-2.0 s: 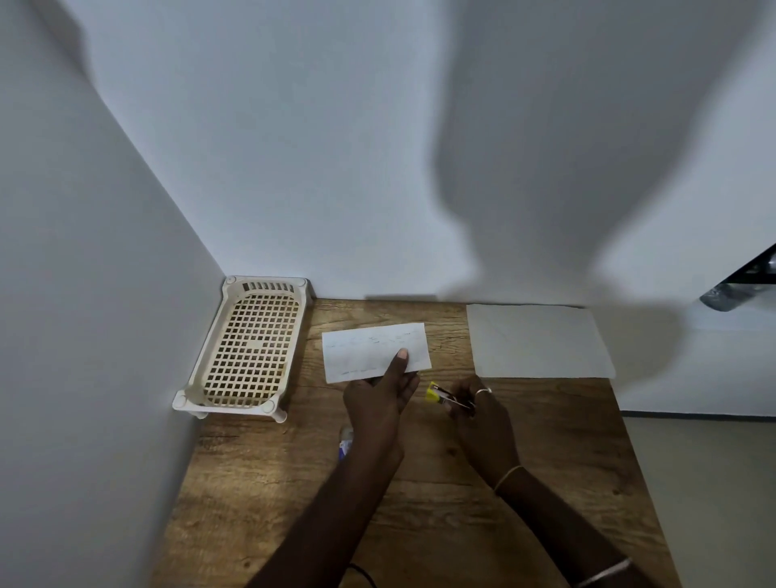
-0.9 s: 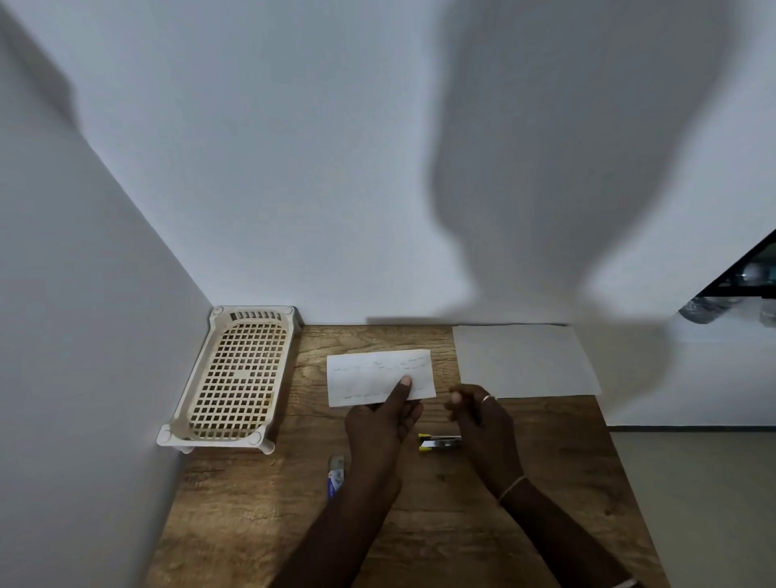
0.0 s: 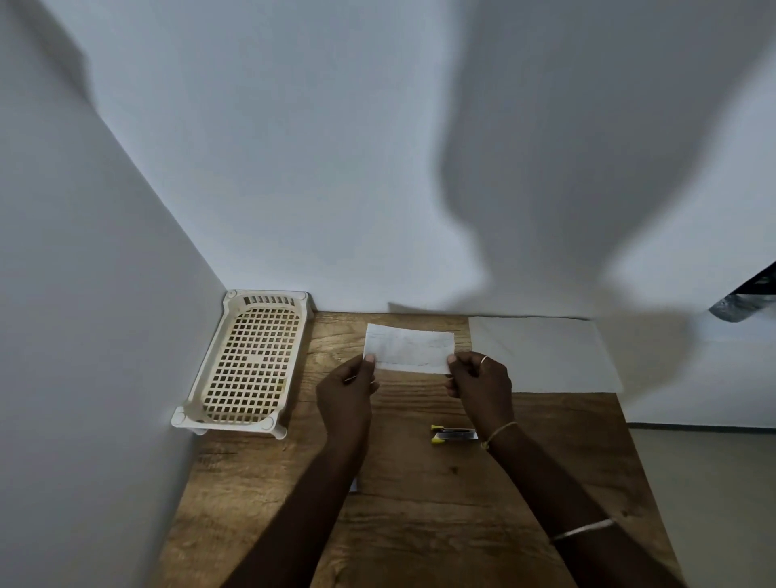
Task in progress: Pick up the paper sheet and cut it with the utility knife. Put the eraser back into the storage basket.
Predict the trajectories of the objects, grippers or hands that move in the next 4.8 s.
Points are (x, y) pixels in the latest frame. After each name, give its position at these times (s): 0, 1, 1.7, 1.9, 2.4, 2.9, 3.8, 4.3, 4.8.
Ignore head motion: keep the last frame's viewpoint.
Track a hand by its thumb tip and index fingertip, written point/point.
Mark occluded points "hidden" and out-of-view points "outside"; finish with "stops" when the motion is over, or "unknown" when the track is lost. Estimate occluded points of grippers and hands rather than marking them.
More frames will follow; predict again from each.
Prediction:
small white paper slip: (410, 349) (406, 367) (409, 340) (410, 328) stops
eraser in blue and white sleeve: (354, 484) (354, 484) (354, 484) (354, 484) (354, 484) (354, 484) (345, 471) stops
left hand: (371, 357)/(368, 353) (384, 382)/(376, 370) (402, 373)/(394, 343) (403, 360)/(394, 331) (382, 360)/(383, 327) (340, 470)/(334, 441) (354, 492)/(340, 449) stops
right hand: (452, 358)/(450, 361) (444, 371)/(445, 370) (422, 366)/(426, 347) (423, 353)/(427, 336) (425, 356)/(422, 338) (375, 452)/(369, 442) (353, 456)/(351, 446) (357, 446)/(352, 437) (350, 449)/(347, 453)

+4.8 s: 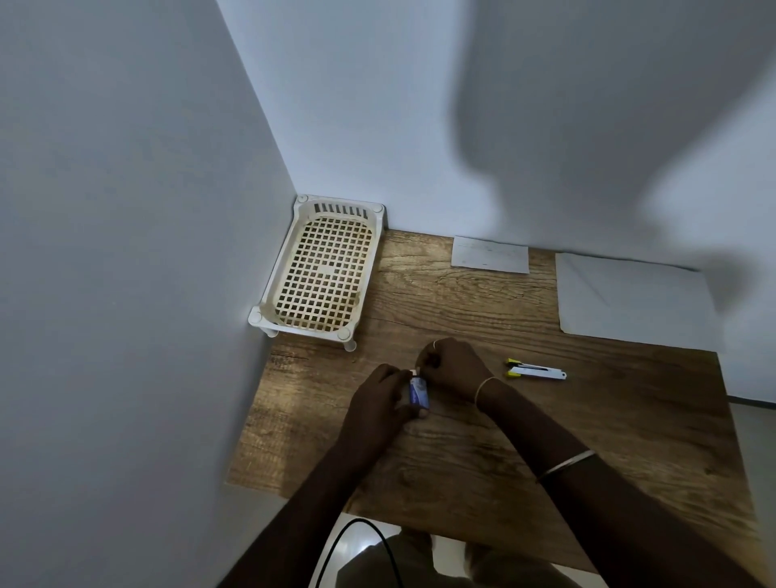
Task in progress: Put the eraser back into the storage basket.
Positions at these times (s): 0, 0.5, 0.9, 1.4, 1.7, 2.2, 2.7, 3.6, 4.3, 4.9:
yellow and white utility knife: (536, 371) (536, 371) (536, 371) (536, 371) (536, 371) (562, 372) hidden hidden hidden hidden
eraser in blue and white sleeve: (418, 390) (419, 391) (418, 392) (422, 396) (427, 396) (490, 386) (551, 372) (506, 337) (349, 222) (337, 214)
left hand: (427, 411)/(414, 374) (426, 411)/(412, 374) (423, 409)/(413, 378) (427, 411)/(418, 380) (444, 410)/(421, 367) (495, 390)/(485, 343) (538, 374)/(558, 335) (496, 335)/(512, 296) (339, 221)/(356, 200) (326, 213)/(338, 206)
right hand: (423, 370)/(419, 373) (425, 376)/(422, 379) (424, 381)/(424, 383) (426, 384)/(424, 381) (473, 377)/(466, 370) (506, 397)/(504, 360) (550, 374)/(548, 363) (503, 337)/(504, 327) (357, 228)/(357, 205) (344, 215)/(346, 204)

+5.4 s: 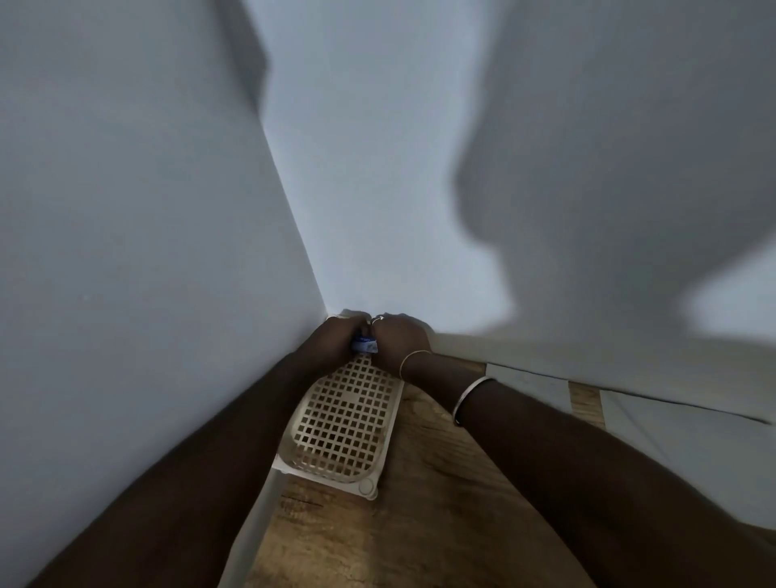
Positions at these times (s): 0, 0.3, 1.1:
eraser in blue and white sleeve: (365, 346) (360, 358) (348, 394)
left hand: (360, 341)/(370, 338) (347, 363)/(363, 347) (335, 391)/(345, 375)
right hand: (369, 345)/(373, 335) (364, 361)/(372, 352) (351, 396)/(363, 384)

